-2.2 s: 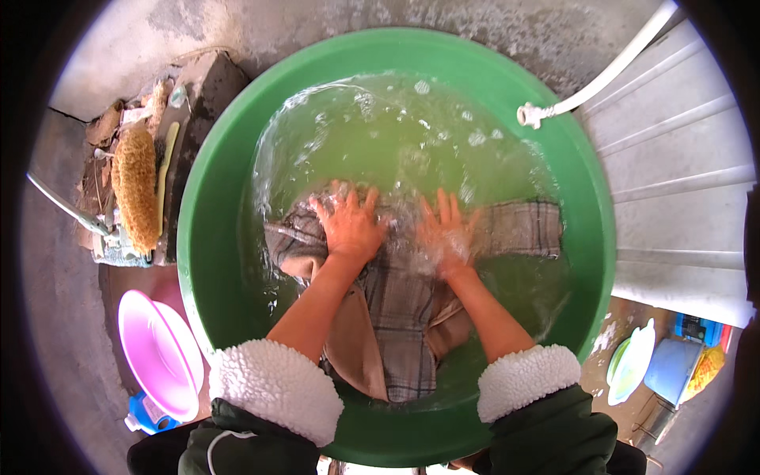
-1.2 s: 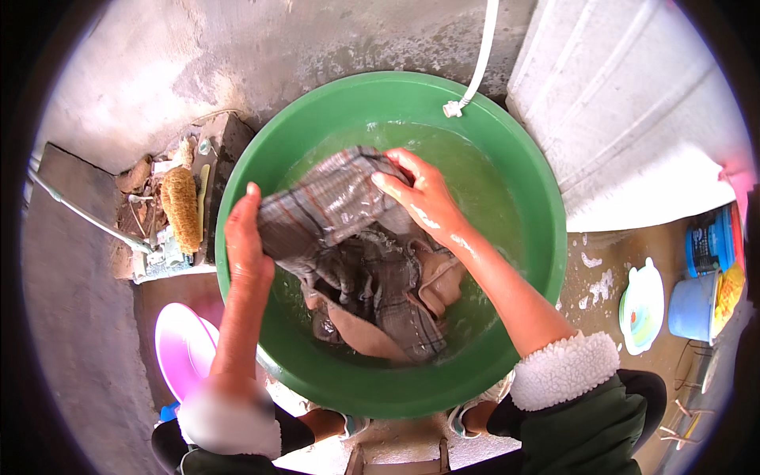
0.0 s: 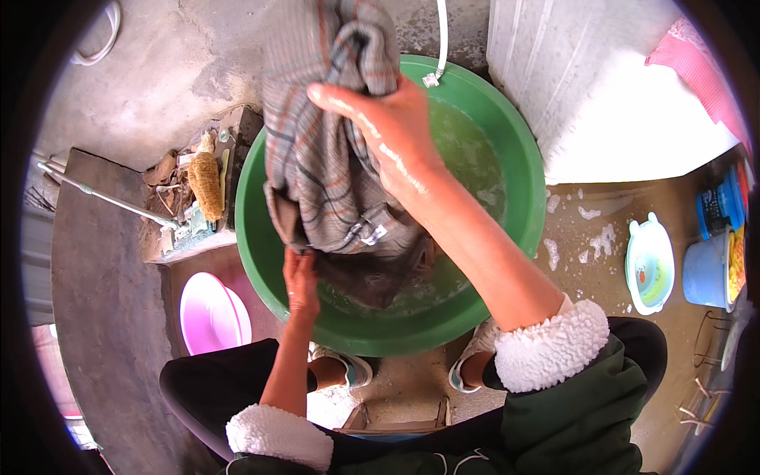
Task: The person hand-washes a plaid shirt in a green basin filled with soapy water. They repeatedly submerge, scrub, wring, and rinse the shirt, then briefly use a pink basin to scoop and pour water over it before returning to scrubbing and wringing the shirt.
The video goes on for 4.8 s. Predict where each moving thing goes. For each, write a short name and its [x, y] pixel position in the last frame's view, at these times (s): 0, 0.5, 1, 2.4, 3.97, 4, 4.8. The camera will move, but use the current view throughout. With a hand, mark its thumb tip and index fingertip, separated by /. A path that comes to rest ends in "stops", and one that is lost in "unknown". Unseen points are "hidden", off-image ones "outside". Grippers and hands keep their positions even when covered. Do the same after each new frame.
gray-brown plaid shirt: [338, 166] [318, 145] [393, 202] [340, 193] [390, 260] [390, 261] [400, 267]
left hand: [309, 249]/[307, 237] [135, 150]/[142, 135] [327, 170]/[313, 161] [246, 249]/[249, 229] [293, 265]/[298, 260] [303, 269]/[307, 265] [400, 263]/[398, 229]
right hand: [316, 95]/[336, 81] [347, 8]/[367, 6] [369, 162]/[391, 147] [184, 238]/[231, 224] [415, 182]/[425, 183] [408, 181]/[419, 179] [415, 201]/[431, 189]

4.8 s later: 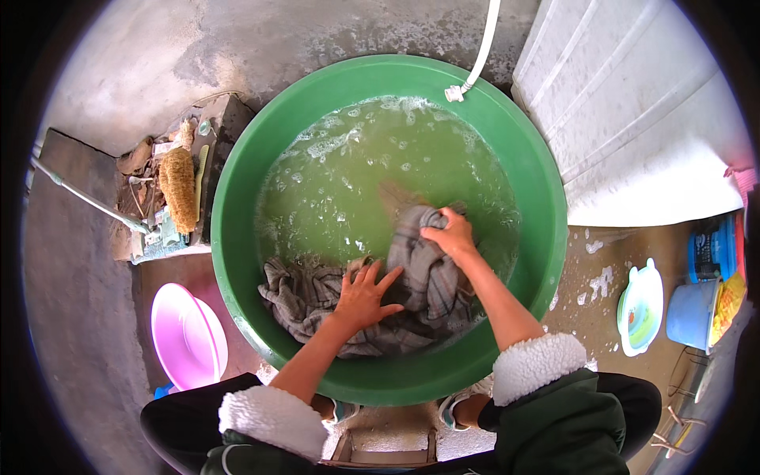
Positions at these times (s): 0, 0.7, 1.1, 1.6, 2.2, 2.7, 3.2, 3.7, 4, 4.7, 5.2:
gray-brown plaid shirt: [398, 303] [394, 272] [389, 282] [380, 250] [383, 297] [376, 266] [368, 295] [370, 289] [371, 288] [369, 308] [368, 289]
left hand: [399, 300]/[400, 263] [390, 198]/[378, 179] [393, 260]/[381, 257] [379, 198]/[368, 195] [390, 248]/[379, 247] [368, 193]/[349, 189] [368, 277]/[360, 274] [375, 220]/[368, 226] [368, 205]/[355, 210] [376, 272]/[372, 270] [359, 212]/[354, 210]
right hand: [420, 230]/[436, 215] [413, 214]/[430, 193] [394, 255]/[400, 233] [412, 170]/[431, 168] [397, 268]/[402, 256] [425, 196]/[440, 201] [369, 307]/[377, 284] [411, 232]/[419, 224] [438, 245]/[435, 253] [388, 278]/[393, 272] [383, 216]/[397, 219]

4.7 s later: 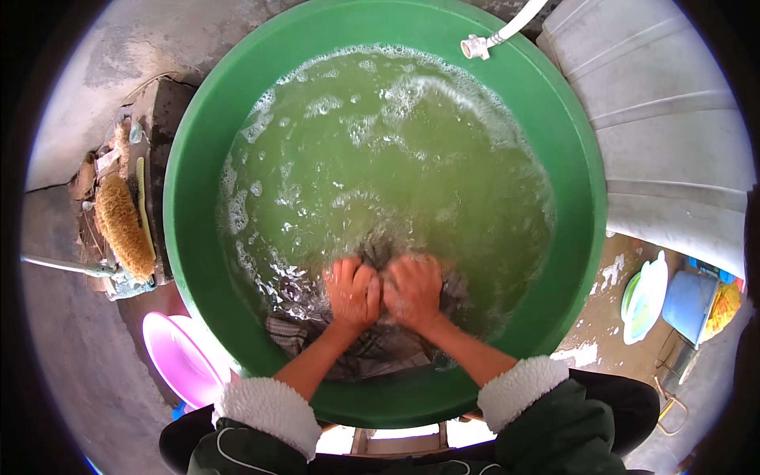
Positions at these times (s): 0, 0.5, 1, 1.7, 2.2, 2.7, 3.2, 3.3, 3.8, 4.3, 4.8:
gray-brown plaid shirt: [370, 321] [368, 296] [379, 324] [373, 322] [372, 317] [372, 305] [370, 314] [372, 311] stops
pink plastic basin: [186, 360] [186, 360] [186, 360] [186, 360] [186, 360] [186, 360] [186, 360] [188, 362] [158, 377] [77, 348] [78, 273]
left hand: [375, 282]/[370, 278] [345, 202]/[337, 194] [371, 277]/[369, 266] [356, 276]/[350, 276] [365, 250]/[363, 246] [176, 311]/[184, 288] [232, 395]/[254, 392] [228, 392]/[247, 382] [213, 403]/[217, 394] [152, 425]/[154, 411] [139, 412]/[136, 390]
right hand: [388, 285]/[394, 275] [376, 207]/[392, 201] [392, 284]/[393, 267] [384, 287]/[386, 266] [395, 247]/[399, 245] [412, 214]/[416, 208] [450, 252]/[455, 229] [459, 257]/[464, 233] [470, 277]/[470, 247] [474, 267]/[476, 248] [467, 268]/[473, 251]

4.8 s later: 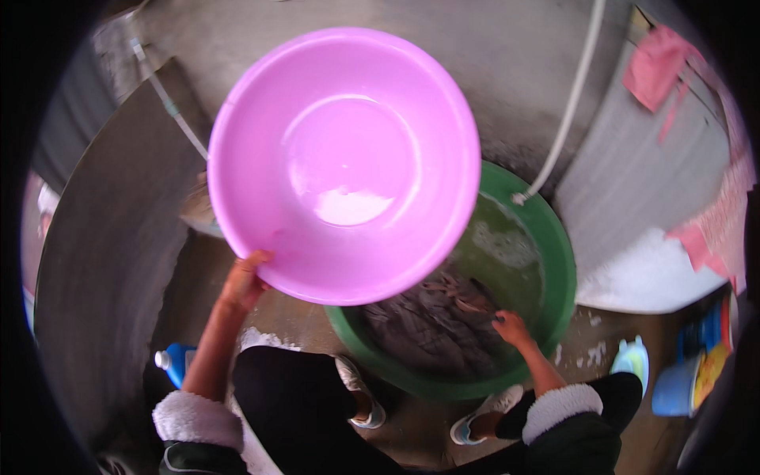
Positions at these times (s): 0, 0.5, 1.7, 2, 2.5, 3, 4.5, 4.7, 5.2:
pink plastic basin: [344, 166] [401, 182] [422, 200] [447, 206] [445, 218] [477, 241] [493, 284] [488, 261] [483, 256]
left hand: [271, 252]/[276, 247] [342, 187]/[340, 190] [381, 201]/[372, 191] [409, 211]/[399, 201] [393, 271]/[393, 271] [429, 291]/[426, 292] [433, 296]/[434, 292] [426, 282]/[426, 286] [426, 289]/[425, 292]
right hand: [493, 323]/[497, 315] [493, 308]/[495, 305] [478, 283]/[480, 284] [494, 275]/[493, 275] [514, 220]/[512, 210] [463, 287]/[466, 283] [507, 218]/[519, 196] [554, 250]/[567, 226] [471, 314]/[471, 316]

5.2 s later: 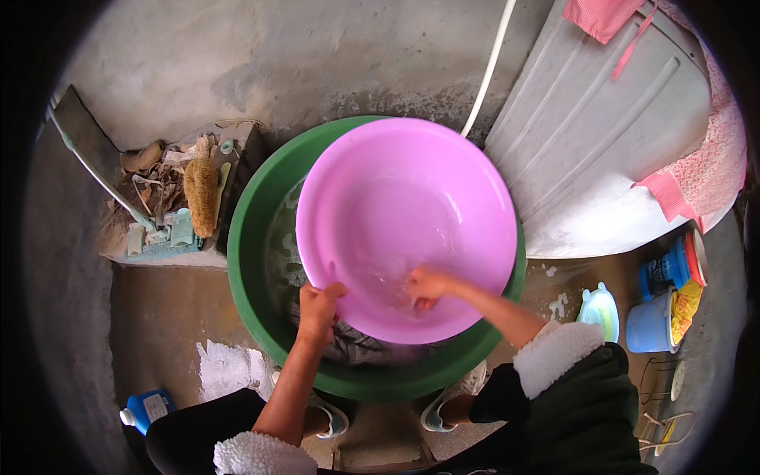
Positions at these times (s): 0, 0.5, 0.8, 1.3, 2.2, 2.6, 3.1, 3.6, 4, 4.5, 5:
pink plastic basin: [406, 230] [428, 233] [394, 203] [436, 191] [459, 268] [589, 293] [669, 376] [651, 356] [672, 351] [670, 355] [638, 77]
left hand: [344, 285]/[343, 287] [361, 293]/[362, 292] [344, 283]/[342, 277] [347, 262]/[360, 257] [224, 203]/[248, 203] [211, 189]/[232, 186] [199, 178]/[215, 172] [180, 221]/[187, 218] [188, 220]/[198, 217] [164, 214]/[177, 205] [135, 289]/[98, 192]
right hand: [408, 297]/[408, 298] [404, 298]/[406, 285] [499, 181]/[516, 146] [529, 239]/[517, 230] [546, 332]/[538, 326] [656, 387]/[649, 375] [667, 440]/[666, 437] [659, 404]/[675, 395] [673, 414]/[693, 402] [667, 420]/[679, 415] [736, 279]/[739, 263]

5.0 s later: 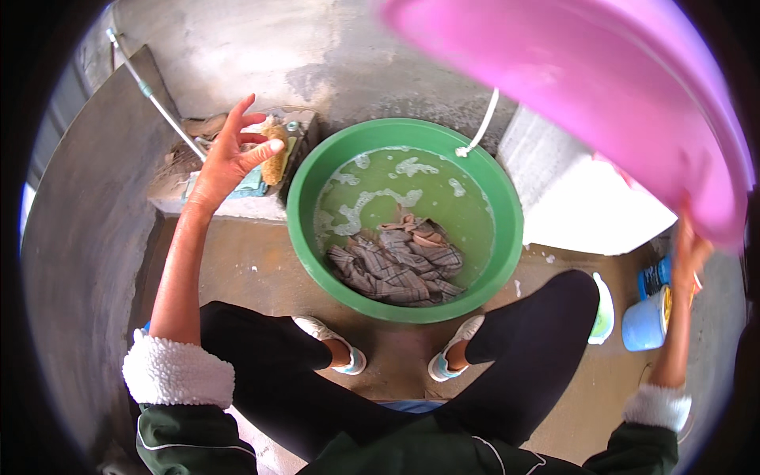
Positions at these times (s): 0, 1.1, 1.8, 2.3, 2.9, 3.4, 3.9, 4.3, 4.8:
gray-brown plaid shirt: [395, 259] [395, 259] [399, 264] [419, 250] [418, 261] [413, 268] [409, 255] [407, 252] [414, 248]
pink plastic basin: [594, 83] [216, 292] [232, 279] stops
left hand: [279, 145]/[253, 96] [188, 331]/[190, 338] [222, 232]/[221, 220] [399, 259]/[392, 228] [382, 266]/[372, 262] [389, 237]/[379, 230] [386, 209]/[385, 204] [360, 203]/[371, 212] [377, 210]/[384, 215]
right hand: [686, 205]/[688, 195] [428, 253]/[438, 231] [447, 227]/[448, 227] [436, 233]/[445, 207] [421, 232]/[430, 216] [424, 247]/[430, 246] [417, 198]/[414, 208] [386, 199]/[392, 202] [382, 198]/[385, 210]

